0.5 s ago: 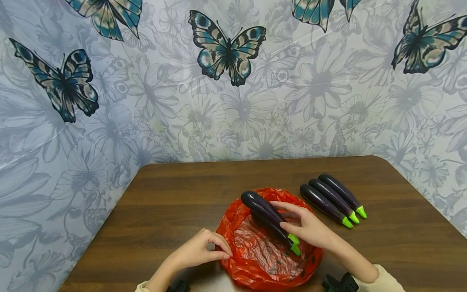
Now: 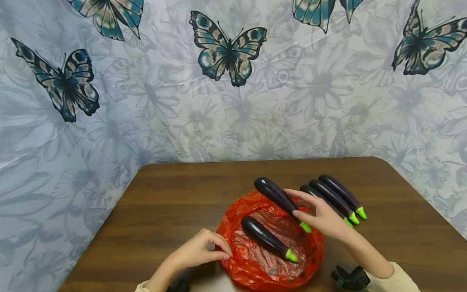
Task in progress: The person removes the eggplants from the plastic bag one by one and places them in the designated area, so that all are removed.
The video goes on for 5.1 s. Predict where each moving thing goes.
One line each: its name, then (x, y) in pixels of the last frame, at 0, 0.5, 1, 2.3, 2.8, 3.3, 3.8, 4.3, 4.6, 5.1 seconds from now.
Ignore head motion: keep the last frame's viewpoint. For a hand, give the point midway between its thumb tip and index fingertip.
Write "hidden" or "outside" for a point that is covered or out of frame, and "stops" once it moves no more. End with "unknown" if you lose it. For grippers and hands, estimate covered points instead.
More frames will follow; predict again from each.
dark purple eggplant with green stem: (282, 200) (312, 189) (336, 177) (352, 187) stops
right hand: (289, 203) (321, 193) (347, 182) (359, 188) (359, 189) (362, 180) (319, 188) (276, 229) (269, 242) (269, 246)

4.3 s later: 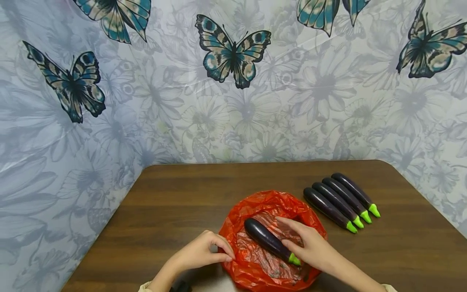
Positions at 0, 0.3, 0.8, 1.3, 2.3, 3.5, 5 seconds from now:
dark purple eggplant with green stem: (271, 241) (270, 241) (270, 241) (269, 241) (284, 223) (330, 195) (362, 184)
right hand: (279, 231) (272, 244) (272, 248) (273, 245) (291, 228) (341, 198) (372, 187)

